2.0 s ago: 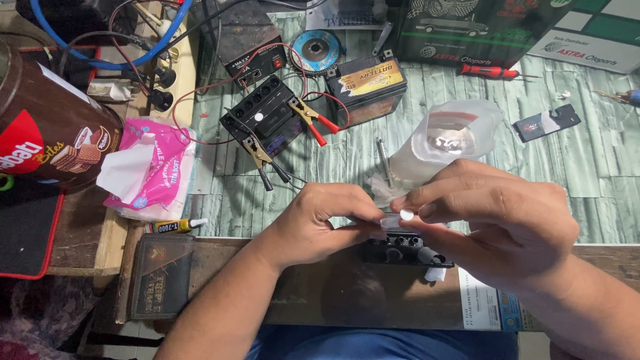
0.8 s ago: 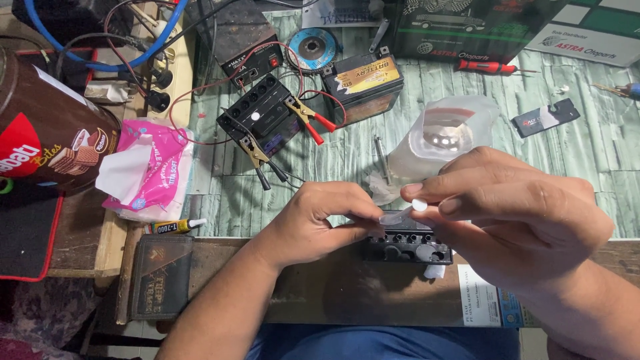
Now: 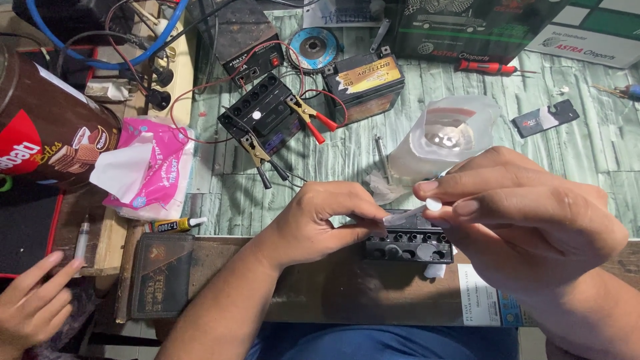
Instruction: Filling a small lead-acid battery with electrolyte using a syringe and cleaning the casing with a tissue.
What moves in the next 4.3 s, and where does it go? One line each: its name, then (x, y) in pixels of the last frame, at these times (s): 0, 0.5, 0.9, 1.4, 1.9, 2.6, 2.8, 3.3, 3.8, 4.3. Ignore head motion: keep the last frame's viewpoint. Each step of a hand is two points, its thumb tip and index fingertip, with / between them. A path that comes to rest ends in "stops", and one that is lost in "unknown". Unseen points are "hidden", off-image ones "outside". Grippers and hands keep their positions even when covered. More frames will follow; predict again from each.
thin syringe with white plunger: (406, 216) (385, 201) (393, 194) (395, 199) (412, 207) outside (620, 63) (576, 77) (568, 82) (566, 82)
wider clear syringe with black seal: (82, 243) (82, 243) (82, 243) (77, 254) (21, 252) (390, 157) (377, 159) (381, 159) (376, 162) (374, 163)
left hand: (379, 231)/(388, 220) (377, 220)/(377, 208) (353, 241)/(348, 205) (55, 246)/(46, 245) (27, 259)/(30, 262) (357, 173)/(352, 159) (353, 179)/(348, 168) (359, 188)/(356, 175) stops
right hand: (430, 209)/(463, 206) (381, 227)/(409, 154) (386, 220)/(416, 152) (397, 220)/(434, 143) (405, 227)/(470, 141) outside (620, 55)/outside (568, 75)/outside (555, 85)/outside (562, 80)/outside

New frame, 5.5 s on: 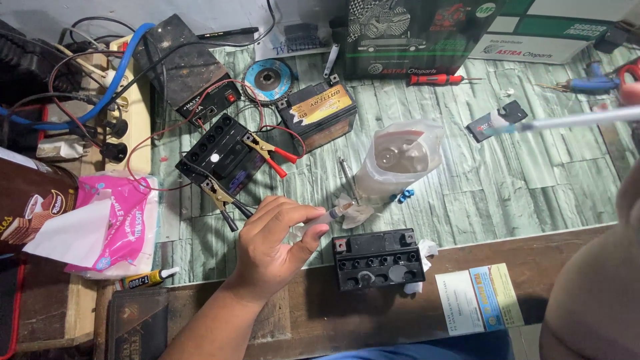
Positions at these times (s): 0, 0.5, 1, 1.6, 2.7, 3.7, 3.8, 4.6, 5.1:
thin syringe with white plunger: hidden (482, 218) (454, 226) hidden hidden hidden hidden hidden hidden
wider clear syringe with black seal: (315, 222) (312, 240) (295, 247) (342, 257) (336, 267) (335, 274) stops
left hand: (325, 227)/(320, 215) (332, 243)/(322, 228) (321, 252)/(306, 234) (346, 274)/(343, 254) (345, 279)/(343, 262) (335, 277)/(343, 262) stops

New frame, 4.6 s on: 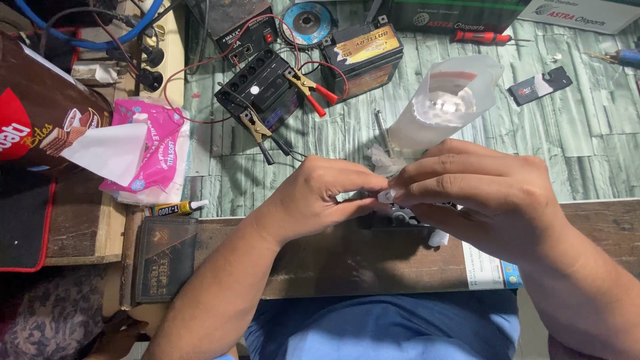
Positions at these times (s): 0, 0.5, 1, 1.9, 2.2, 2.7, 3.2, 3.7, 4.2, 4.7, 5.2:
wider clear syringe with black seal: (386, 196) (386, 193) (388, 193) (411, 188) (410, 188) (405, 187) (404, 187) (405, 187) (406, 186) (409, 187) (413, 186)
left hand: (377, 206)/(389, 188) (379, 206)/(391, 188) (379, 205)/(391, 188) (405, 201)/(418, 182) (403, 201)/(416, 182) (397, 198)/(410, 180) (394, 199)/(407, 180) (397, 202)/(410, 178) stops
right hand: (405, 205)/(398, 199) (409, 196)/(400, 190) (405, 194)/(402, 187) (424, 197)/(421, 185) (423, 195)/(420, 187) (421, 193)/(414, 183) (419, 193)/(413, 184) (422, 190)/(417, 183) (420, 184)/(418, 179) (424, 184)/(424, 175) (429, 183)/(433, 170)

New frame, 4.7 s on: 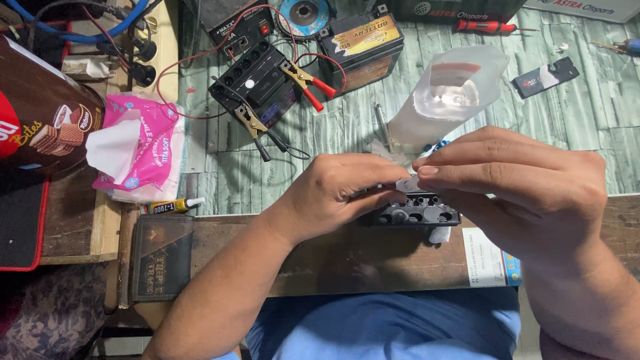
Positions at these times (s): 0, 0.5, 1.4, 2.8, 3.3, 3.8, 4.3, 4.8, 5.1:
right hand: (423, 183)/(423, 174) (428, 182)/(433, 169) (413, 195)/(416, 185) (419, 183)/(417, 178) (427, 179)/(429, 174) (433, 171)/(439, 169) (445, 172)/(448, 167) (420, 188)/(422, 184) (416, 192)/(418, 190)

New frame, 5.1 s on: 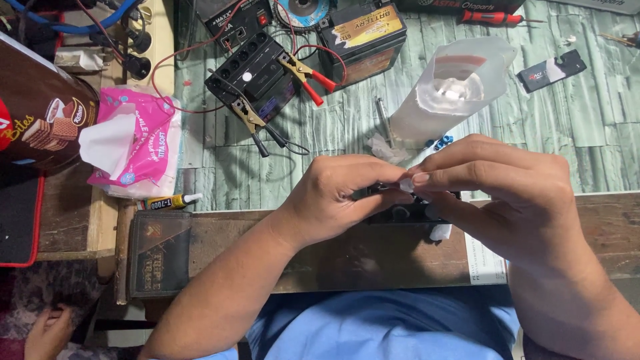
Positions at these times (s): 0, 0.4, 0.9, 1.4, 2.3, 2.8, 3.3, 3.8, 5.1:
left hand: (402, 198)/(409, 178) (399, 198)/(406, 182) (401, 204)/(406, 183) (402, 201)/(407, 187) (403, 208)/(406, 189) (402, 206)/(407, 190) (403, 208)/(406, 193) (402, 208)/(405, 195) (405, 206)/(410, 187)
right hand: (417, 191)/(419, 189) (413, 197)/(412, 192) (410, 197)/(411, 192) (415, 197)/(420, 170) (416, 182)/(462, 172) (421, 176)/(470, 164) (422, 177)/(468, 165) (422, 180)/(470, 168) (428, 180)/(472, 164)

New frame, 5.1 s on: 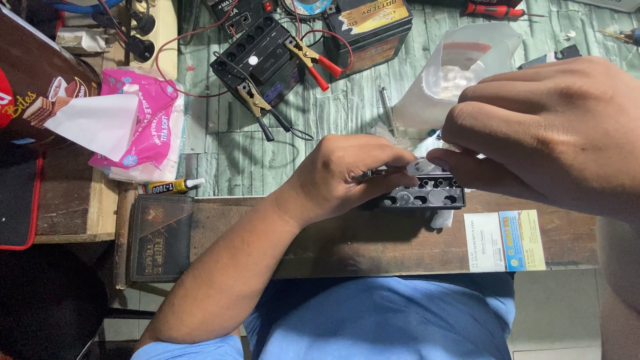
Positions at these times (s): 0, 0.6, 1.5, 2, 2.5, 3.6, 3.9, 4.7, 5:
wider clear syringe with black seal: (421, 167) (423, 167) (423, 167) (423, 167) (418, 168) (605, 128) (591, 135) (528, 22) (528, 22)
left hand: (410, 185)/(416, 166) (414, 185)/(418, 167) (413, 186)/(416, 169) (414, 186)/(416, 168) (411, 184)/(420, 165) (390, 140)/(392, 128) (389, 131)/(392, 123) (378, 124)/(390, 124) (375, 120)/(389, 122)
right hand: (434, 157)/(478, 141) (438, 154)/(486, 142) (438, 154)/(486, 142) (440, 154)/(487, 142) (424, 171)/(463, 157) (636, 123)/outside (620, 136)/outside (536, 6)/outside (536, 13)/outside

